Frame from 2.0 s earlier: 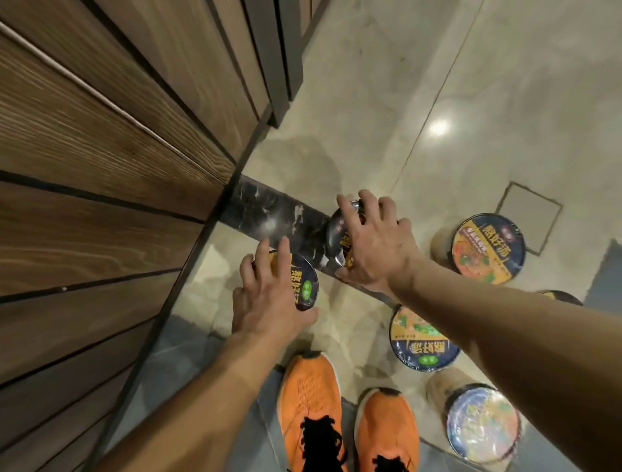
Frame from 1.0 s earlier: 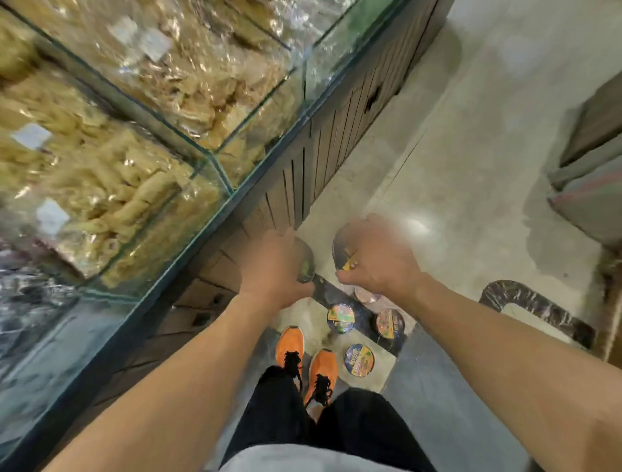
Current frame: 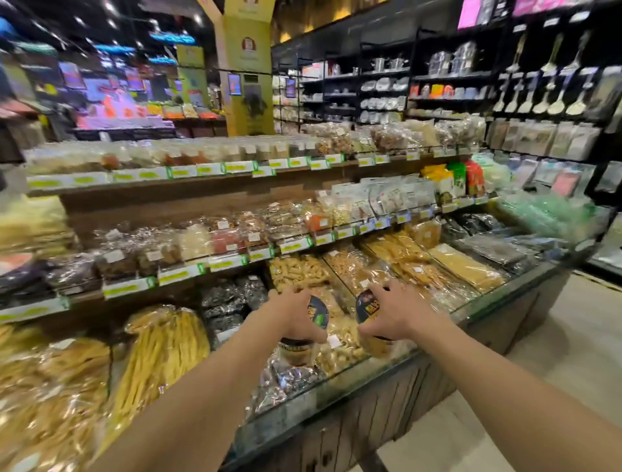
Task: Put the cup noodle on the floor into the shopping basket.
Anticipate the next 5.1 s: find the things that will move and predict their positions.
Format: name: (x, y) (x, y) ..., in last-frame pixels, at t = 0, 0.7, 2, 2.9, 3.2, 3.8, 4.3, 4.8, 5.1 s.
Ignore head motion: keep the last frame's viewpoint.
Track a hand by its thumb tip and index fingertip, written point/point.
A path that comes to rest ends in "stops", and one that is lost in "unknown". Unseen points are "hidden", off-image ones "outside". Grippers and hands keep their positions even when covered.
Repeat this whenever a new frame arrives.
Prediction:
cup noodle with green-marked lid: (305, 321) outside hidden outside outside outside outside hidden hidden
cup noodle with red-marked lid: (374, 316) (19, 425) outside outside outside outside stops
left hand: (328, 335)/(308, 286) outside unknown
right hand: (355, 329)/(369, 284) outside/(1, 380) outside outside outside outside unknown

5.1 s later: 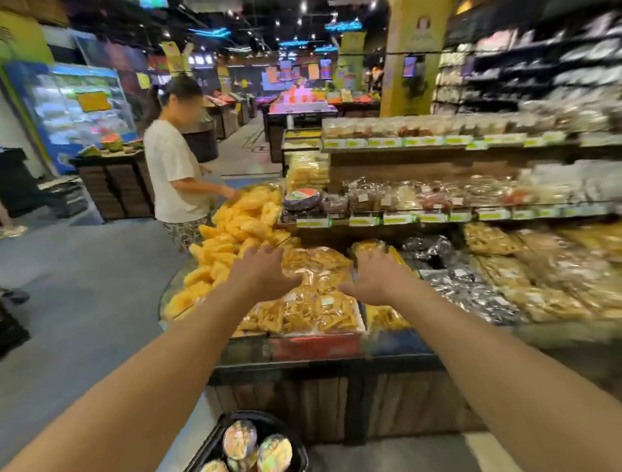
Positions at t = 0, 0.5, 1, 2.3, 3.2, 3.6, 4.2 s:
left hand: (303, 275)/(281, 245) (490, 318)/(463, 277) outside outside outside outside outside
right hand: (336, 283)/(360, 253) (522, 331)/(558, 307) outside outside outside outside outside

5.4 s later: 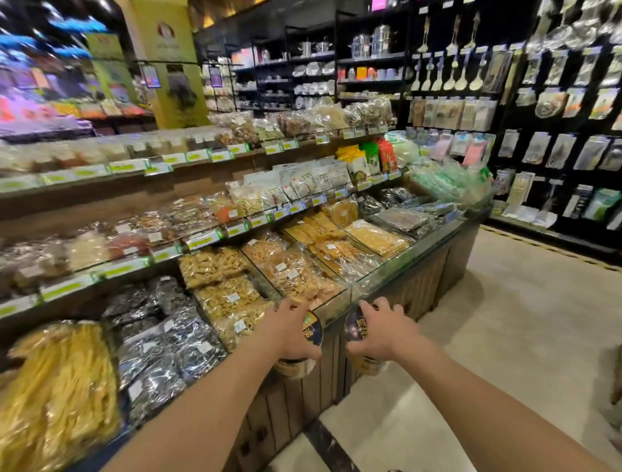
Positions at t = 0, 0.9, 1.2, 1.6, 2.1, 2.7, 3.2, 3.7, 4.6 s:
cup noodle with green-marked lid: (300, 341) outside hidden hidden hidden outside outside outside outside
cup noodle with red-marked lid: (364, 338) outside hidden hidden outside outside outside outside outside
left hand: (322, 353)/(307, 299) outside unknown
right hand: (345, 345)/(361, 299) outside unknown

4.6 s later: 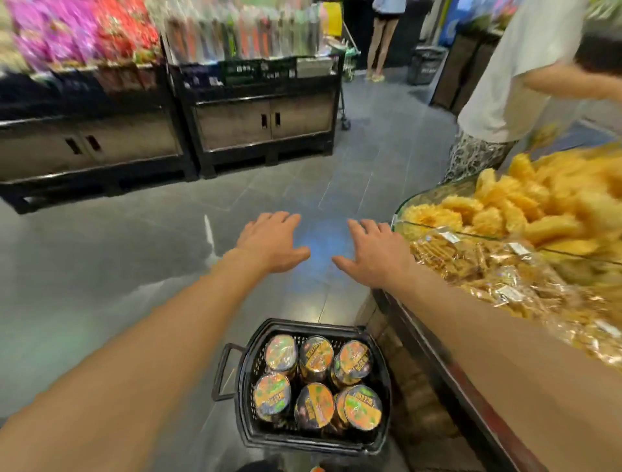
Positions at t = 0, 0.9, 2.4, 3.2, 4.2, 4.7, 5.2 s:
left hand: (306, 247)/(297, 213) (540, 195)/(545, 121) unknown
right hand: (332, 255)/(351, 217) (562, 234)/outside unknown

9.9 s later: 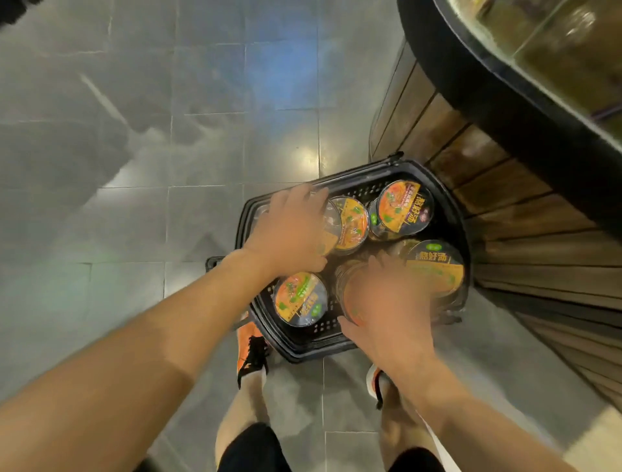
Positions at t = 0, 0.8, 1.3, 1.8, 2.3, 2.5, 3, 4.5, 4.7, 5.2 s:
cup noodle with red-marked lid: (312, 227) (316, 231) (318, 241) (312, 258) (312, 258) (312, 258) (312, 258) hidden hidden hidden
cup noodle with red-marked lid: (371, 294) (338, 294) (337, 300) (340, 330) (340, 330) (340, 330) (340, 330) hidden hidden hidden
left hand: (323, 264)/(322, 188) (308, 267)/(346, 209) (302, 278)/(347, 221) (302, 309)/(347, 227) unknown
right hand: (338, 324)/(378, 263) (299, 297)/(358, 268) (296, 302)/(359, 274) (315, 364)/(411, 332) unknown

